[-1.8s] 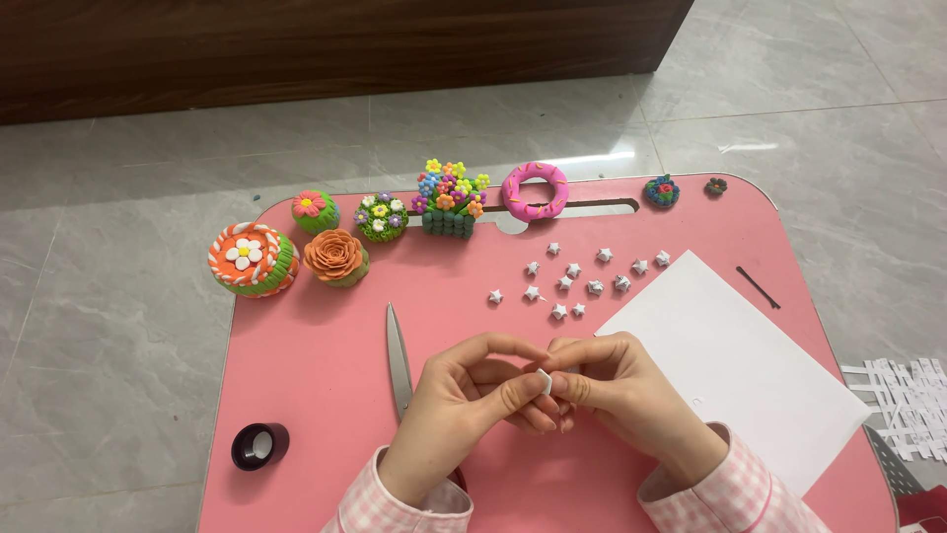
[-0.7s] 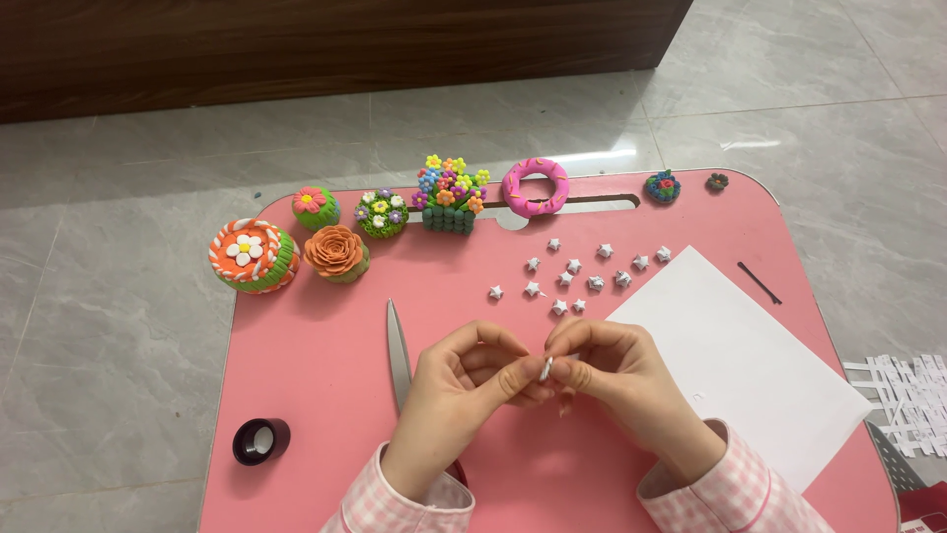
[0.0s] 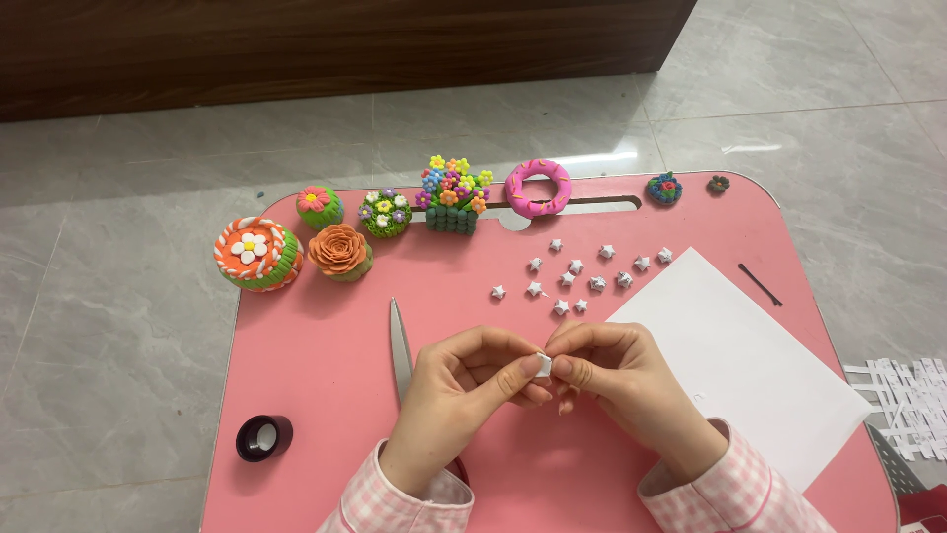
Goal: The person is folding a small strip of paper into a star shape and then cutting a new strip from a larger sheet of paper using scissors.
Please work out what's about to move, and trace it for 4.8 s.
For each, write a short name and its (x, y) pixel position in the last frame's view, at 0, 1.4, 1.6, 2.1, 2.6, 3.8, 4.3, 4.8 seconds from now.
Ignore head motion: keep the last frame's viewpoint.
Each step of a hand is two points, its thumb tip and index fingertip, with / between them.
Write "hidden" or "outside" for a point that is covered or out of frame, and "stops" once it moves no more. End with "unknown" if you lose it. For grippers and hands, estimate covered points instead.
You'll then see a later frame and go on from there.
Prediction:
folded white paper star: (543, 364) (556, 379) (550, 361) (545, 354) (539, 351) (496, 314) (543, 345) (551, 371)
left hand: (532, 370)/(535, 358) (542, 380)/(540, 373) (546, 377)/(538, 365) (534, 367)/(534, 355) (533, 367)/(529, 351) (487, 326)/(491, 298) (530, 362)/(531, 349) (542, 387)/(555, 361)
right hand: (559, 366)/(549, 360) (560, 376)/(551, 366) (557, 364)/(551, 359) (565, 345)/(547, 340) (551, 355)/(547, 352) (530, 394)/(515, 390) (543, 367)/(545, 351) (560, 379)/(550, 375)

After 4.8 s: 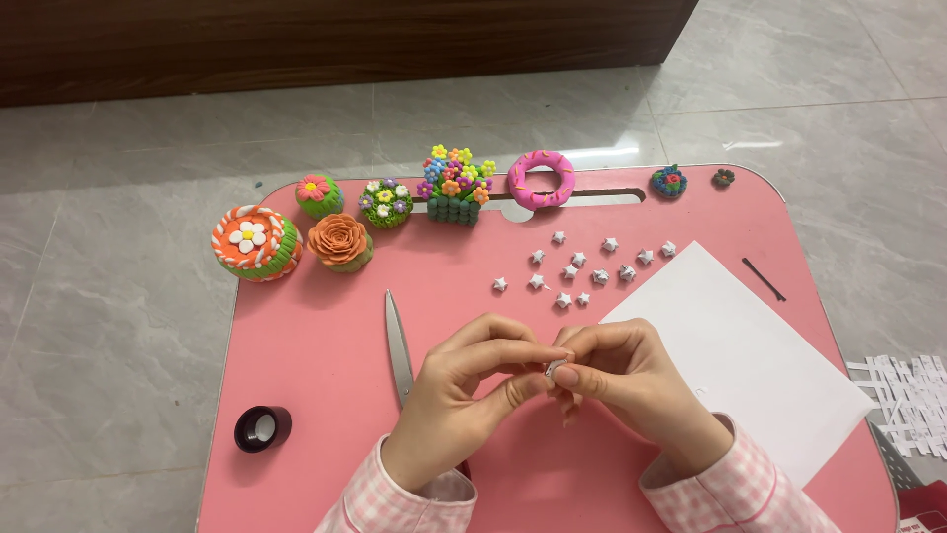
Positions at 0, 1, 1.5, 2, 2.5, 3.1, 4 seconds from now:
left hand: (547, 385)/(559, 359) (553, 383)/(552, 360) (550, 380)/(547, 357) (551, 383)/(551, 359) (547, 387)/(549, 361) (548, 383)/(556, 360) (538, 368)/(545, 344)

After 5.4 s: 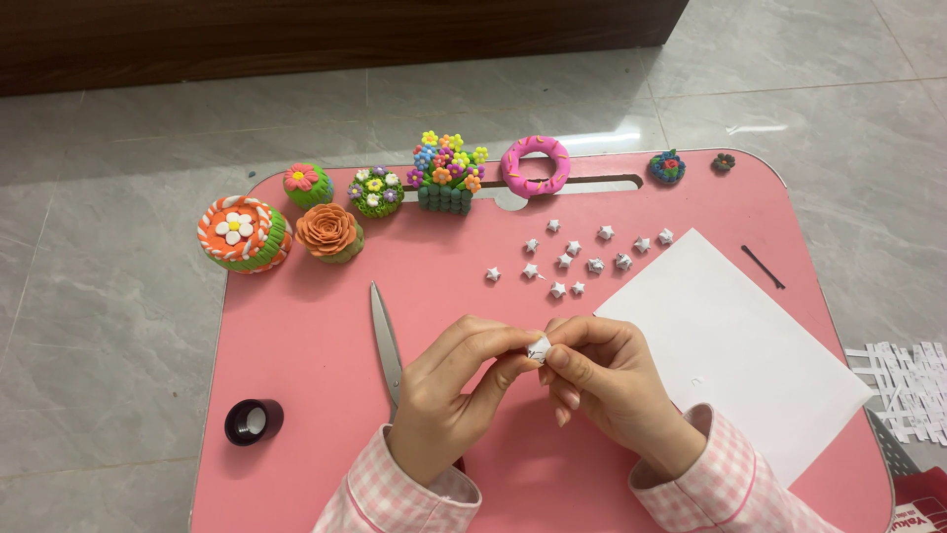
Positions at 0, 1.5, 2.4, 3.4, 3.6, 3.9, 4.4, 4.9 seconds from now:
folded white paper star: (539, 349) (538, 337) (536, 339) (547, 346) (546, 348) (550, 342) (551, 345) (559, 353)
left hand: (533, 360)/(529, 337) (529, 353)/(530, 323) (538, 366)/(532, 327) (544, 370)/(540, 338) (545, 370)/(542, 338) (559, 377)/(551, 329) (552, 376)/(547, 346) (550, 380)/(553, 357)
right hand: (557, 353)/(548, 354) (549, 351)/(544, 329) (555, 347)/(550, 333) (561, 345)/(561, 342) (556, 345)/(557, 343) (559, 341)/(563, 337) (571, 348)/(568, 341) (568, 345)/(570, 345)

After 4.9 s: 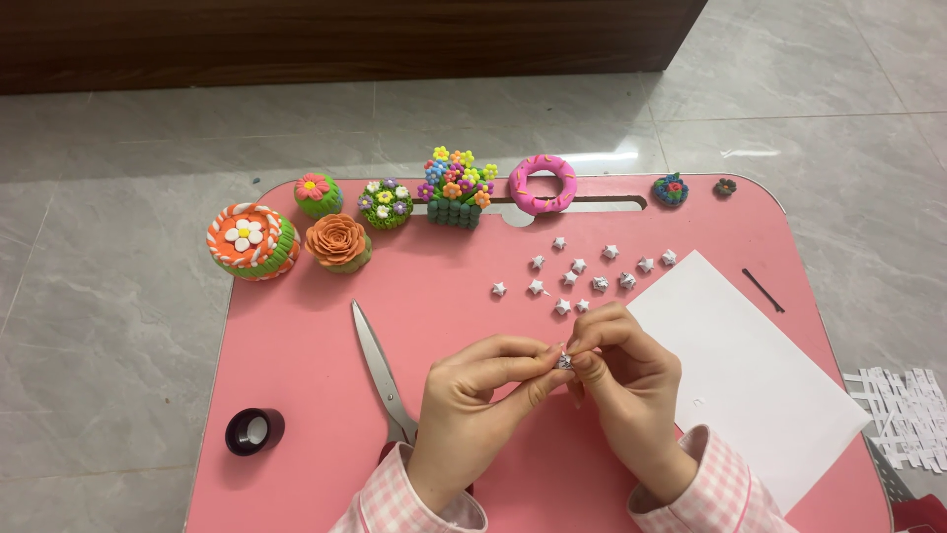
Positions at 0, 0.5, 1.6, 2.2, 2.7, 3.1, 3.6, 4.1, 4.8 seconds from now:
folded white paper star: (564, 361) (549, 351) (556, 350) (557, 356) (551, 344) (556, 351) (563, 355) (558, 366) (554, 363)
left hand: (555, 388)/(559, 364) (555, 375)/(551, 339) (556, 376)/(548, 344) (555, 375)/(557, 346) (549, 370)/(543, 340) (551, 371)/(553, 349) (551, 369)/(544, 352) (549, 376)/(555, 364) (543, 371)/(546, 371)
right hand: (573, 353)/(574, 353) (569, 356)/(566, 351) (572, 356)/(573, 349) (566, 353)/(572, 348) (579, 351)/(580, 343) (567, 350)/(572, 343) (568, 347)/(564, 343) (560, 361)/(555, 354) (559, 360)/(551, 365)

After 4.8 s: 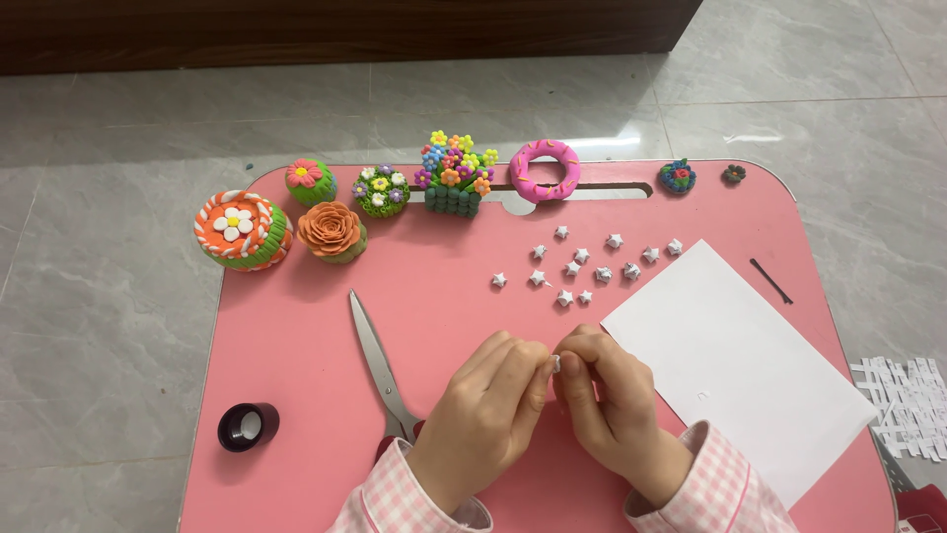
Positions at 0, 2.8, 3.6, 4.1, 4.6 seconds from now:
folded white paper star: (556, 363) (648, 246) stops
white paper sheet: (738, 373) (749, 408) (441, 484) (416, 470) (391, 457)
red-handled scissors: (395, 403) (395, 403) (395, 403) (482, 445) (714, 467)
right hand: (562, 360)/(554, 365) (777, 435)/(841, 364) (573, 505)/(541, 464) outside/(497, 527) (745, 524)/(752, 493)

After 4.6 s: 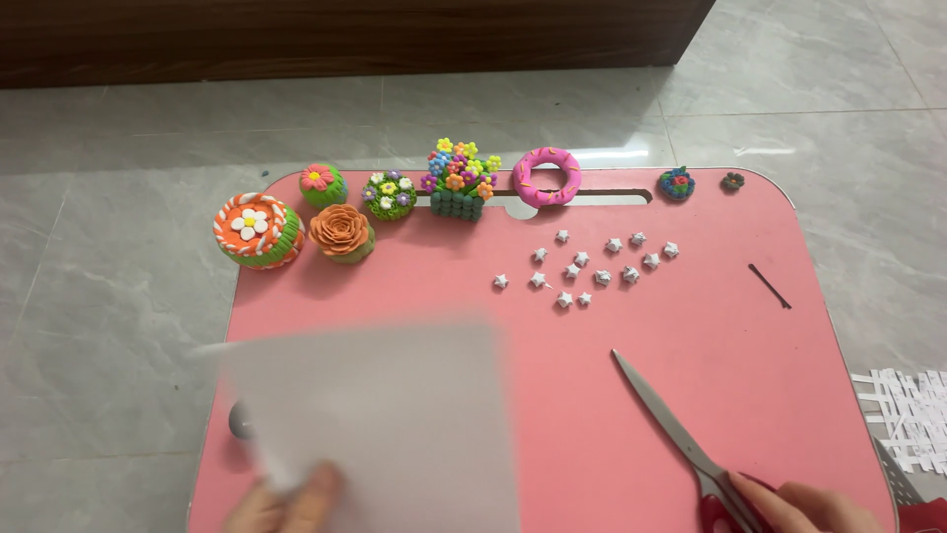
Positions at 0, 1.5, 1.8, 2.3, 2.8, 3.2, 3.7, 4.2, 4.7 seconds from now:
white paper sheet: (385, 444) (385, 294) (372, 292) (378, 295) (379, 296) stops
red-handled scissors: (703, 463) (598, 448) (580, 451) (575, 444) (579, 447) (579, 442) (578, 438) (577, 433) (578, 430)
left hand: (354, 497)/(348, 469) (328, 330)/(343, 328) (319, 327)/(337, 322) (329, 331)/(338, 329) (397, 352)/(360, 301) (404, 355)/(362, 302) stops
right hand: (730, 517)/(737, 485) (602, 497)/(581, 481) (578, 508)/(559, 481) (566, 512)/(550, 462) (575, 511)/(554, 463) (580, 503)/(556, 456) (580, 516)/(562, 458) (583, 528)/(566, 459) (593, 531)/(571, 458)

